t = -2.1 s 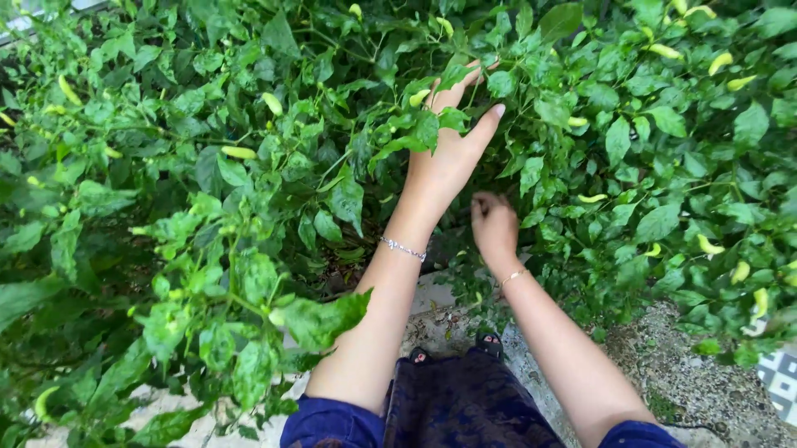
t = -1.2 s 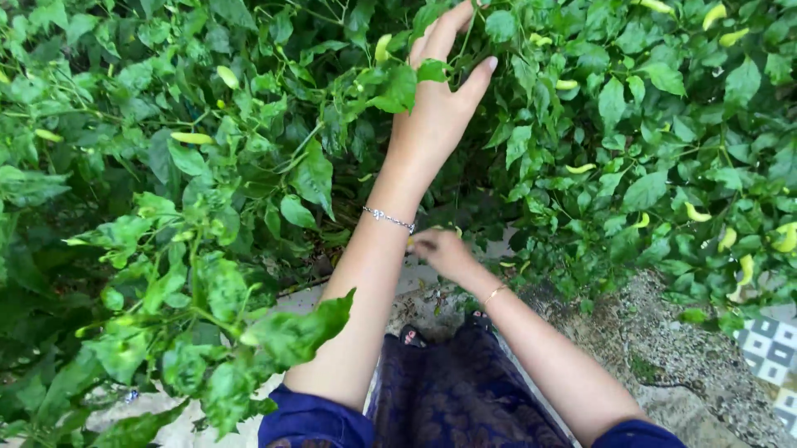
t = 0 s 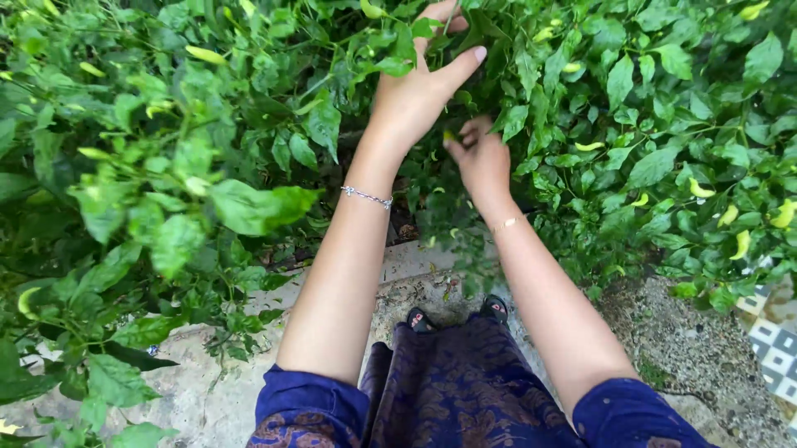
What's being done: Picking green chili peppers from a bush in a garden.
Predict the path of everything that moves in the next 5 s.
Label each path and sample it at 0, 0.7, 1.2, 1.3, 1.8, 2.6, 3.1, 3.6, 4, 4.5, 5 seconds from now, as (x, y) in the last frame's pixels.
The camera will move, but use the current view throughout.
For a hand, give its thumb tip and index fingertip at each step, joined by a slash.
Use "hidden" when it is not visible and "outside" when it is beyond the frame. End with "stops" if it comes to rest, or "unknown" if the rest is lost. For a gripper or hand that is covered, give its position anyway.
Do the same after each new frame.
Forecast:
leafy chili branch with small peppers: (417, 27) (419, 34) (444, 32) (447, 30) (448, 42) hidden hidden hidden hidden hidden hidden
left hand: (475, 57)/(465, 5) (474, 69)/(454, 14) (488, 75)/(475, 22) (491, 72)/(479, 19) (492, 82)/(482, 28) (321, 202)/(308, 193) (263, 251)/(250, 225) (285, 298)/(285, 277) (155, 357)/(145, 350) (82, 341)/(38, 343) (5, 334)/outside
right hand: (453, 147)/(463, 137) (514, 137)/(522, 116) (475, 140)/(486, 116) (481, 148)/(487, 126) (504, 219)/(501, 192) (327, 114)/(312, 60) (349, 124)/(327, 95) (409, 200)/(398, 179) (345, 233)/(334, 213) (161, 286)/(143, 264) (15, 341)/outside

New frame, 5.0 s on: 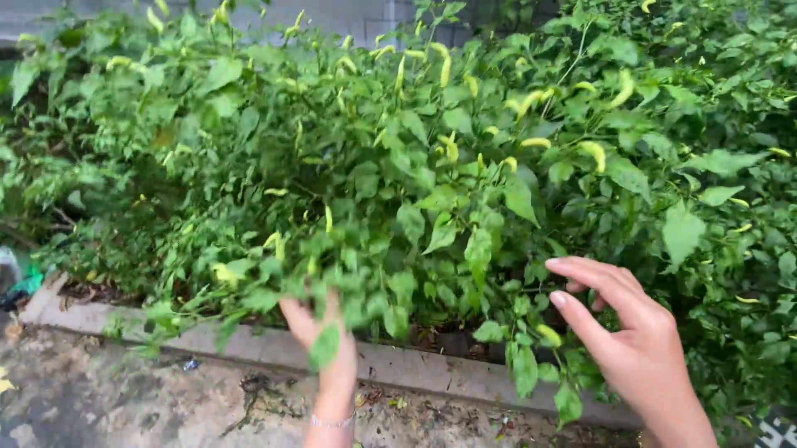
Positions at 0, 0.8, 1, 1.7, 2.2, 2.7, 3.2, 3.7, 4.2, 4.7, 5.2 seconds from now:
long chili branch with curved pale peppers: (255, 284) (321, 310) (350, 287) (331, 241) (424, 211) (429, 214) (420, 210) (406, 231) (418, 238) (454, 258) (408, 257)
left hand: (333, 303)/(303, 282) (349, 305)/(331, 293) (358, 321)/(344, 270) (282, 313)/(288, 300) (273, 225)/(278, 215) (336, 227)/(340, 207) (301, 298)/(313, 281) (374, 286)/(382, 278) (336, 290)/(341, 280) (399, 267)/(407, 263) (309, 316)/(324, 309)
right hand: (559, 304)/(554, 267) (615, 295)/(616, 263) (607, 324)/(606, 289) (356, 262)/(371, 253) (403, 213)/(426, 213) (426, 221)/(435, 216) (421, 217)/(431, 214) (412, 225)/(421, 223) (418, 235)/(429, 235) (452, 264)/(464, 260) (415, 255)/(420, 249)

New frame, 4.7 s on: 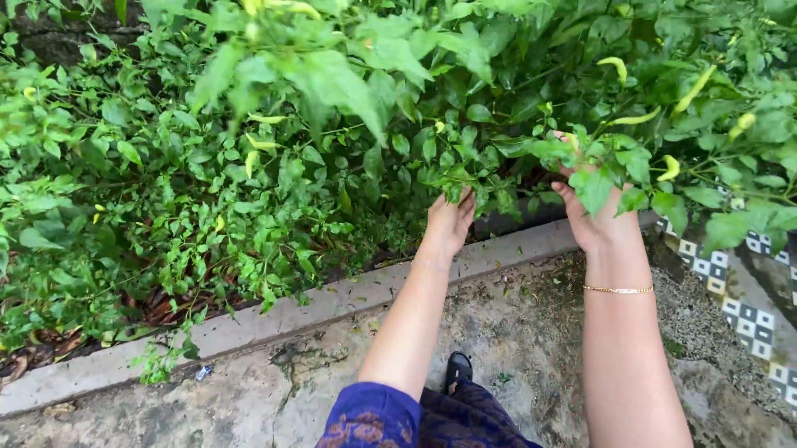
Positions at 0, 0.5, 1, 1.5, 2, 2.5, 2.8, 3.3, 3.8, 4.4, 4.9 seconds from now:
long chili branch with curved pale peppers: (620, 149) (603, 155) (561, 172) (542, 215) hidden hidden hidden hidden hidden hidden hidden
left hand: (464, 190)/(461, 184) (383, 269)/(385, 258) (330, 316)/(315, 298) (265, 284)/(234, 268) (211, 273)/(193, 243) (161, 286)/(165, 267) (157, 240)/(159, 217) (232, 220)/(239, 206) (173, 194)/(180, 179) (137, 200)/(123, 167) outside
right hand: (583, 161)/(589, 154) (567, 160)/(564, 153) (524, 179)/(526, 170) (497, 228)/(506, 218) (319, 259)/(337, 242) (277, 225)/(284, 215) (274, 228)/(303, 211) (244, 213)/(258, 190) (188, 207)/(194, 189) (194, 200)/(192, 191) (143, 159)/(142, 146)

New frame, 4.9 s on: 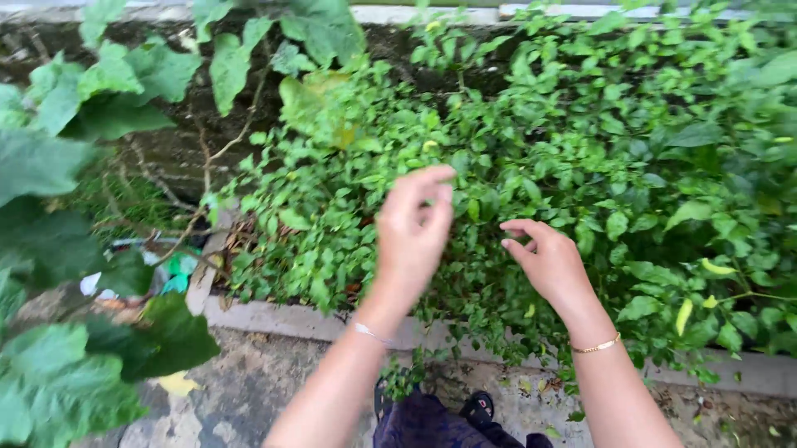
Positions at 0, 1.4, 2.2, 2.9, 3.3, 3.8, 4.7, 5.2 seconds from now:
left hand: (443, 198)/(450, 169) (429, 236)/(441, 243) (449, 161)/(456, 161) (438, 107)/(444, 112) (449, 94)/(452, 95) (460, 53)/(465, 53) (619, 138)/(650, 106) (682, 320)/(683, 310)
right hand: (507, 247)/(503, 231) (473, 203)/(473, 192) (482, 200)/(480, 186) (497, 209)/(497, 192) (504, 219)/(506, 201) (487, 210)/(491, 193) (568, 294)/(583, 272) (717, 403)/(730, 382)

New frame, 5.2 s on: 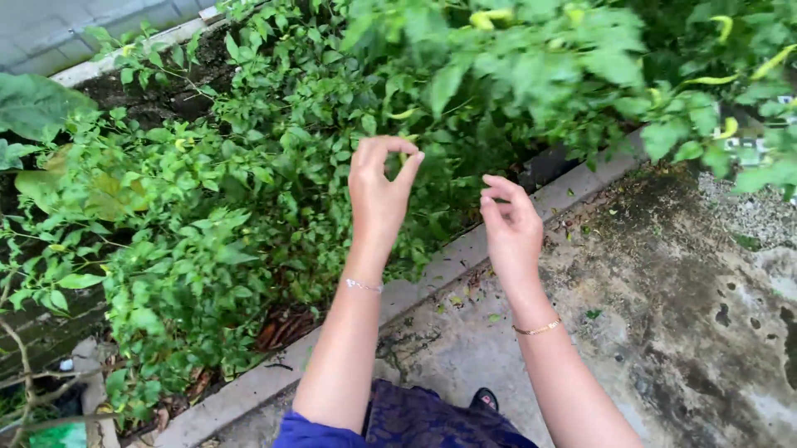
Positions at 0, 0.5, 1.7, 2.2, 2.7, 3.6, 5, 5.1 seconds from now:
left hand: (421, 157)/(414, 149) (481, 189)/(484, 173) (565, 86)/(561, 65) (537, 61)/(517, 13) (510, 69)/(482, 50) outside outside outside
right hand: (486, 199)/(485, 179) (577, 176)/(584, 153) (593, 105)/(586, 80) (561, 36)/outside outside outside outside outside

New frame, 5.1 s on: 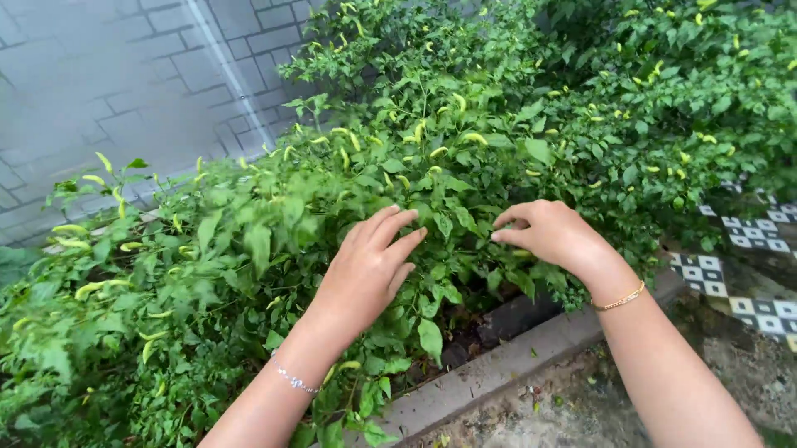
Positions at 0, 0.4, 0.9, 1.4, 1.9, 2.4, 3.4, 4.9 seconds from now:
left hand: (406, 267)/(419, 233) (409, 350)/(422, 316) (534, 355)/(556, 342) (621, 271)/(614, 248) (594, 211)/(571, 187) (576, 174)/(565, 167) (519, 146)/(505, 122) (507, 215)/(490, 213)
right hand: (500, 237)/(498, 228) (482, 267)/(479, 265) (509, 243)/(498, 233) (631, 211)/(608, 191) (565, 153)/(560, 112) (579, 147)/(573, 116) (523, 185)/(513, 170) (558, 195)/(550, 192)

